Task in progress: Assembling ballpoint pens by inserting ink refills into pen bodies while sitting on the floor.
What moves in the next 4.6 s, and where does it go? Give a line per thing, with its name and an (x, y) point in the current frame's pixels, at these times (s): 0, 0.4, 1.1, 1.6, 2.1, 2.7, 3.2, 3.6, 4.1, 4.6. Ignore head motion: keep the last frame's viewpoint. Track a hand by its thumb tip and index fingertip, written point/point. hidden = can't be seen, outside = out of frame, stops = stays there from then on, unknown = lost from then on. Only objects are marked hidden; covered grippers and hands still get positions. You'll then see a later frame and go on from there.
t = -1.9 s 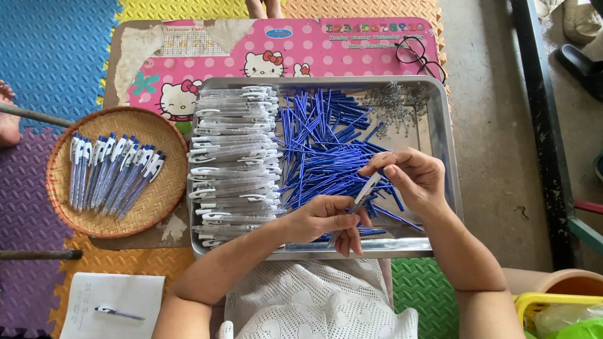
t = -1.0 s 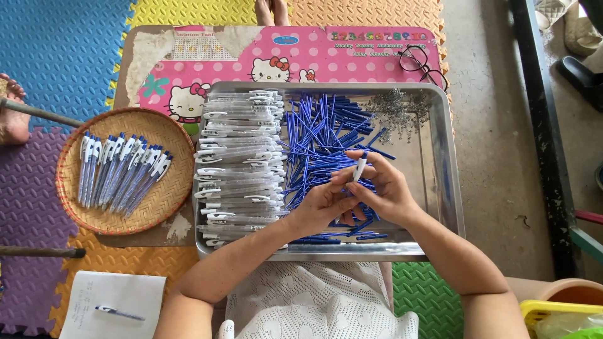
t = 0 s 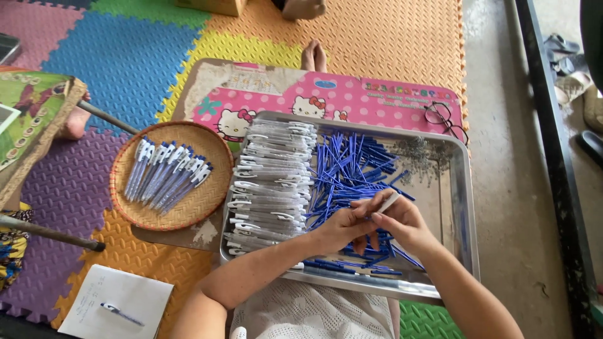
clear pen with white clip and blue button: (383, 206) (387, 199) (172, 137) (158, 170) hidden hidden hidden hidden hidden hidden
left hand: (374, 223)/(386, 226) (374, 219)/(384, 217) (181, 157)/(174, 144) (176, 170)/(174, 157) (369, 191)/(376, 183) (358, 193)/(363, 184) (408, 186)/(411, 178) (407, 179)/(403, 168) (415, 172)/(420, 174) (411, 179)/(422, 180)
right hand: (375, 215)/(372, 202) (372, 214)/(369, 187) (433, 186)/(432, 173) (457, 186)/(455, 179) (418, 175)/(415, 168) (398, 169)/(396, 163) (466, 152)/(474, 144) stops

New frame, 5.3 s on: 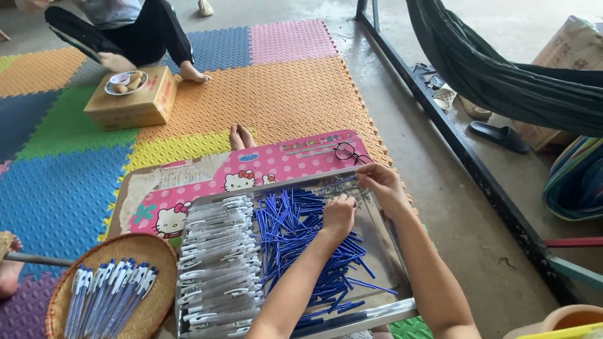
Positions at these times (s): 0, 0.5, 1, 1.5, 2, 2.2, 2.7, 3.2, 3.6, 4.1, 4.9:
thin blue ink refill: (343, 180) (342, 179) (327, 183) (316, 211) (312, 215) (310, 216) (290, 235) (329, 198) (328, 199) (323, 204) (320, 208)
left hand: (355, 210)/(353, 207) (351, 208)/(358, 208) (282, 231)/(277, 239) (284, 239)/(279, 227) (284, 240)/(281, 232) (285, 241)/(283, 233) (289, 241)/(285, 230) (308, 264)/(305, 253) (244, 240)/(248, 233) (233, 250)/(230, 247) (203, 218)/(196, 220)
right hand: (357, 177)/(357, 170) (363, 173)/(362, 168) (351, 177)/(349, 169) (332, 202)/(335, 188) (326, 206)/(330, 192) (323, 209)/(327, 194) (311, 222)/(300, 222) (345, 189)/(335, 187) (344, 191)/(333, 188) (336, 196)/(325, 195) (331, 204)/(321, 201)

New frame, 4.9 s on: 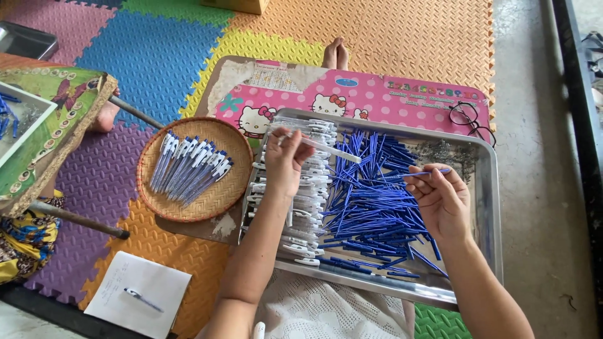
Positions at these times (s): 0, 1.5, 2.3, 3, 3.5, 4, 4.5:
clear pen body with white clip: (320, 147) (382, 187) (370, 176) (384, 197) (377, 189) (387, 199) (404, 209)
blue plastic pen plunger: hidden hidden hidden (436, 201) (393, 210) (428, 194) (452, 192)
left hand: (295, 134)/(286, 134) (379, 213)/(384, 196) (370, 198)/(369, 166) (379, 218)/(389, 196) (376, 211)/(384, 186) (379, 221)/(390, 199) (381, 226)/(395, 210)
right hand: (438, 174)/(428, 166) (448, 167)/(447, 151) (415, 189)/(418, 184) (442, 201)/(442, 185) (398, 215)/(395, 206) (457, 190)/(437, 188) (471, 187)/(459, 185)

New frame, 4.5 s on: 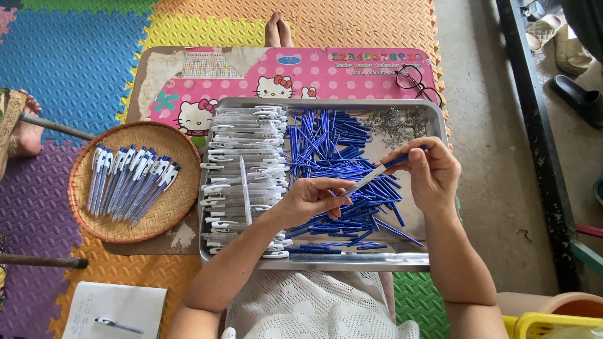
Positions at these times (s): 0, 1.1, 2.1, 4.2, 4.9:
clear pen body with white clip: (361, 183) (355, 172) (358, 179) hidden hidden
clear pen body with white clip: (245, 190) (245, 190) (245, 190) (245, 190) (243, 159)
blue plastic pen plunger: (403, 157) (376, 154) hidden hidden hidden
left hand: (341, 204)/(353, 185) (337, 200)/(348, 177) (343, 193)/(349, 176) (216, 162)/(217, 156) (221, 174)/(224, 164)
right hand: (420, 149)/(409, 149) (379, 161)/(368, 141) (383, 152)/(346, 174) unknown

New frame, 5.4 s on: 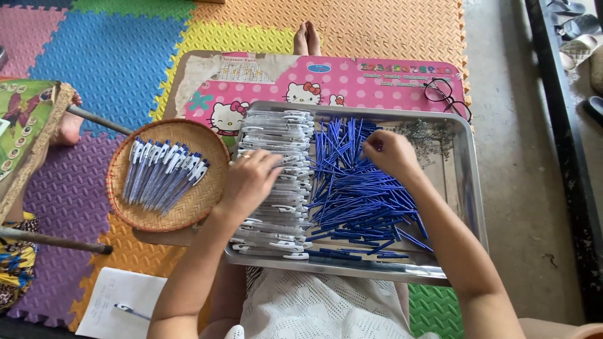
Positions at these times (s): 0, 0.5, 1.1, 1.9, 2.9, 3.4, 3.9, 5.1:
thin blue ink refill: hidden (434, 142) (463, 132) (443, 130) (368, 165) (360, 170) (364, 169) (383, 151)
left hand: (280, 171)/(283, 162) (365, 179)/(366, 172) (427, 179)/(422, 172) (388, 175)/(391, 164) (349, 175)/(347, 167) (345, 175)/(341, 162) (338, 170)/(339, 166) (275, 161)/(282, 157)
right hand: (364, 147)/(368, 146) (454, 127)/(445, 126) (476, 125)/(476, 131) (451, 130)/(449, 123) (376, 164)/(372, 164) (363, 167)/(348, 166) (365, 162)/(353, 162) (387, 147)/(372, 145)

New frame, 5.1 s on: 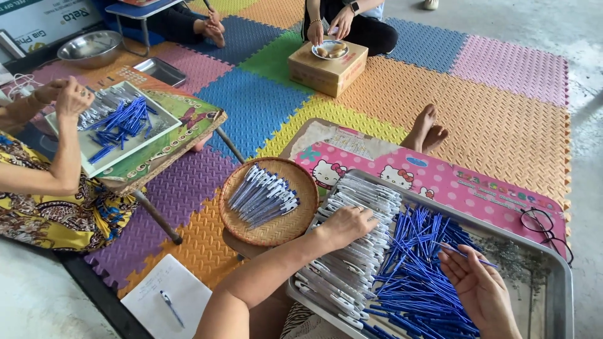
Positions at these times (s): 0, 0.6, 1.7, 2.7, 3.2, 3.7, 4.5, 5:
thin blue ink refill: (468, 256) (491, 265) hidden hidden hidden hidden hidden hidden
clear pen body with white clip: hidden (399, 214) (432, 266) (390, 236) (404, 243) (403, 238) (431, 257) (437, 263)
blue plastic pen plunger: hidden hidden hidden (453, 265) (472, 271) (469, 273) (499, 253) (459, 261)
left hand: (358, 224)/(366, 223) (400, 220)/(409, 203) (433, 275)/(446, 264) (389, 221)/(407, 200) (403, 241)/(421, 221) (407, 222)/(420, 204) (431, 264)/(443, 252) (432, 270)/(438, 258)
right hand: (473, 253)/(458, 246) (493, 265)/(479, 256) (460, 269)/(478, 244) (458, 275)/(460, 266) (460, 273)/(459, 262) (462, 277)/(460, 266) (517, 263)/(507, 258) (458, 272)/(455, 253)

